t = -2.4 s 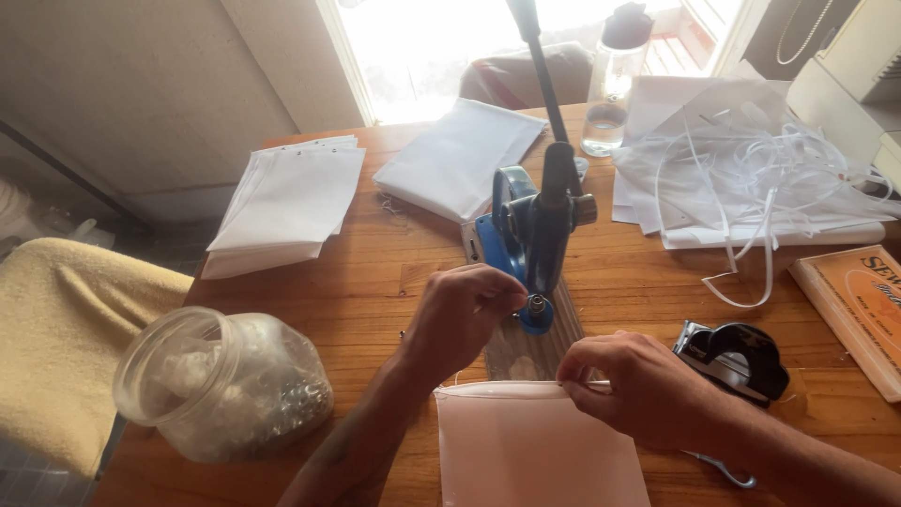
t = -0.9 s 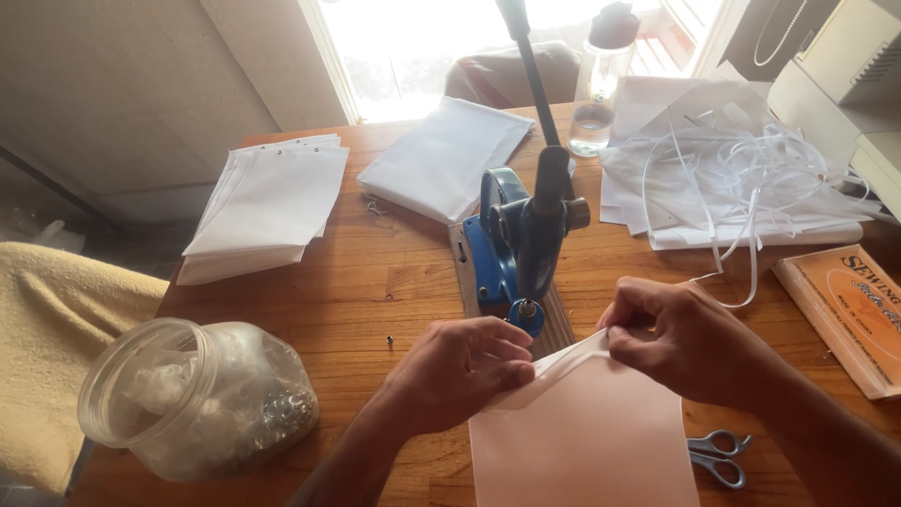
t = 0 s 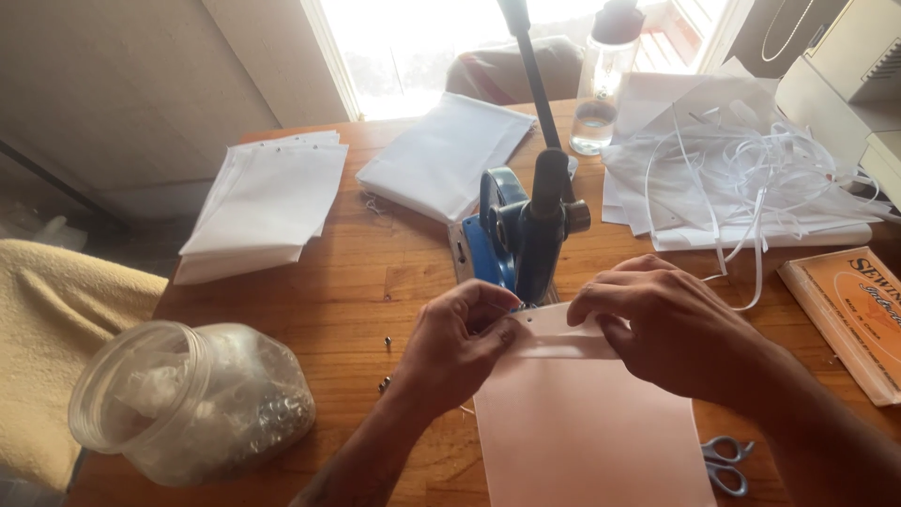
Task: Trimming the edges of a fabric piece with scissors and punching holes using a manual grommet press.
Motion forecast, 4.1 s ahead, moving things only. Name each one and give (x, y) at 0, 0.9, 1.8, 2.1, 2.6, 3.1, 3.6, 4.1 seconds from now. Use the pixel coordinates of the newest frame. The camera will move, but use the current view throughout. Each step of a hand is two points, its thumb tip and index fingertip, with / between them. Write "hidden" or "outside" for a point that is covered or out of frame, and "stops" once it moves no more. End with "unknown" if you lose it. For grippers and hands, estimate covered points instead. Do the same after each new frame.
grommet press lever with blue grip: (529, 59) (529, 59) (529, 59) (582, 55) (755, 278) hidden (784, 488) outside
left hand: (516, 322)/(517, 304) (517, 308)/(529, 293) (528, 307)/(527, 299) (533, 310)/(530, 298) (530, 306)/(529, 298) (524, 313)/(529, 304) stops
right hand: (596, 321)/(574, 325) (598, 307)/(542, 312) (559, 79)/(555, 92) (548, 9)/(551, 19) (894, 61)/outside unknown

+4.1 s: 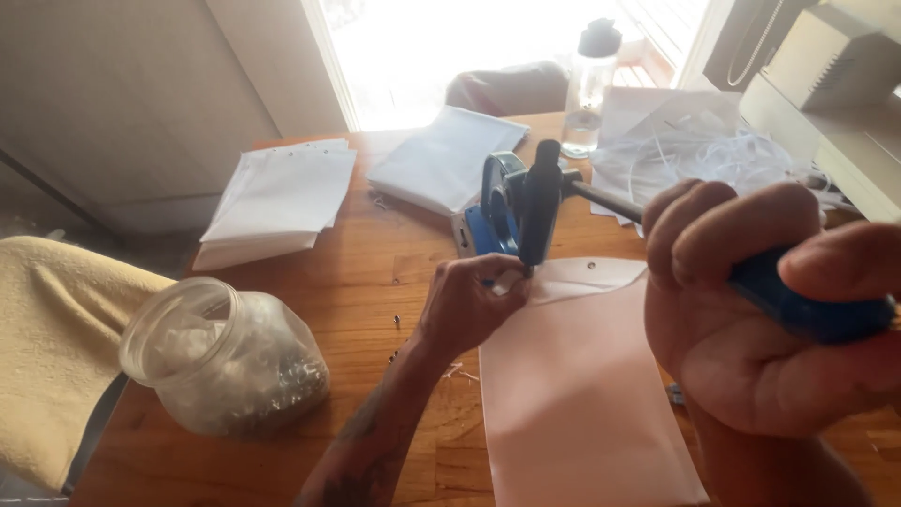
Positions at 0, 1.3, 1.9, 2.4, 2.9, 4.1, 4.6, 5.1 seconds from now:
white fabric pouch: (580, 383) (581, 389) (579, 452) (577, 462) outside (542, 489) (549, 481) (547, 460)
grommet press lever with blue grip: (690, 246) (530, 76) stops
left hand: (524, 283)/(528, 272) (526, 278)/(522, 264) (563, 356)/(518, 345) (560, 506)/outside outside (522, 275)/(519, 271) (517, 278)/(520, 266) (552, 424)/(550, 382)
right hand: outside/(785, 272) (567, 110)/(567, 88) (584, 373)/(604, 388) outside/(648, 398) outside (601, 472)/(579, 464) (601, 461)/(579, 458) (577, 408)/(561, 389)

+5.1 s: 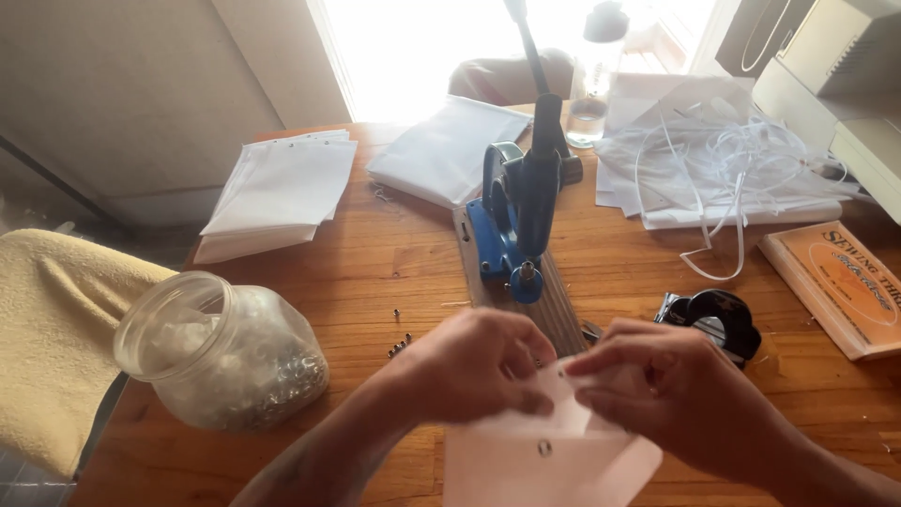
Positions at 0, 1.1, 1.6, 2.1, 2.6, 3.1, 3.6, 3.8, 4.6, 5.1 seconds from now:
white fabric pouch: (546, 453) (527, 372) (528, 379) (545, 364) (551, 360) (548, 364) (544, 359) (543, 362) (542, 360) (541, 369)
grommet press lever with blue grip: (532, 56) (532, 56) (532, 56) (532, 56) (593, 61) (666, 116) (677, 214) (690, 223) (683, 199) (567, 41)
left hand: (550, 417)/(549, 374) (515, 267)/(515, 261) (524, 275)/(522, 259) (528, 271)/(526, 258) (527, 273)/(524, 275) (530, 278)/(528, 271) (523, 278)/(525, 267) (528, 279)/(530, 267) (476, 315)/(497, 295) (503, 318)/(500, 321)
right hand: (577, 400)/(561, 381) (550, 270)/(539, 257) (543, 282)/(535, 267) (568, 108)/(553, 109) outside/(624, 8) (824, 61)/(762, 18) (830, 359)/(731, 262) (849, 358)/(719, 259) (898, 319)/(723, 211) (581, 28)/(567, 7)

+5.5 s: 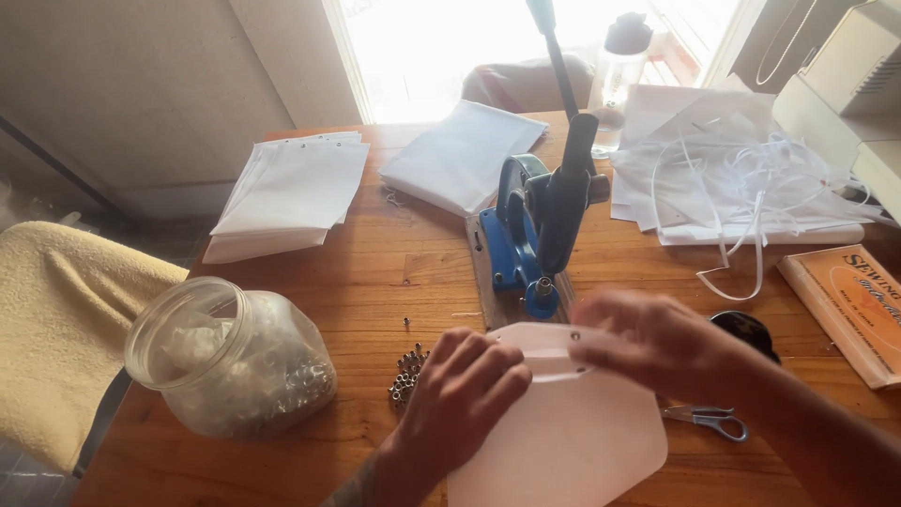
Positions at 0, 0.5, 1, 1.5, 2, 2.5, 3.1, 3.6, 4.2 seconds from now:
white fabric pouch: (566, 415) (567, 439) (544, 450) (545, 449) (552, 444) (556, 443) (579, 400) (570, 377) (570, 381)
left hand: (530, 368)/(522, 376) (538, 428)/(519, 418) (419, 339)/(420, 332) (448, 307)/(449, 300) (541, 285)/(540, 279) (533, 281)/(532, 268) (545, 313)/(542, 315) (533, 282)/(539, 275) (543, 291)/(543, 274)
right hand: (580, 341)/(569, 334) (585, 372)/(556, 375) (548, 418)/(539, 370) (545, 417)/(536, 370) (550, 409)/(542, 364) (553, 406)/(545, 360) (604, 328)/(581, 302) (585, 286)/(558, 279) (582, 293)/(551, 292)

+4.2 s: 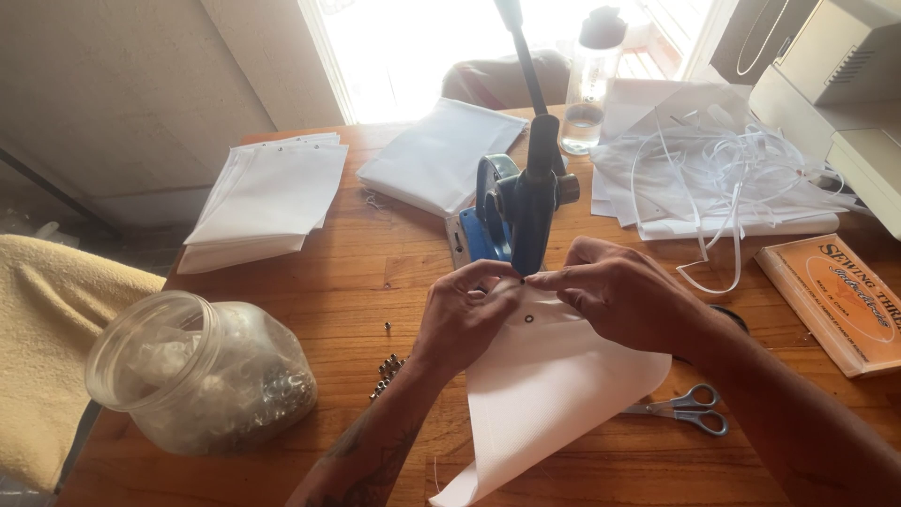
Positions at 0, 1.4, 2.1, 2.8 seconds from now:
white fabric pouch: (552, 380) (564, 349) (563, 358) (568, 365)
grommet press lever with blue grip: (525, 59) (601, 70) (659, 143) (697, 265)
right hand: (562, 291)/(531, 292) outside outside/(778, 75) (774, 366)/(827, 398)

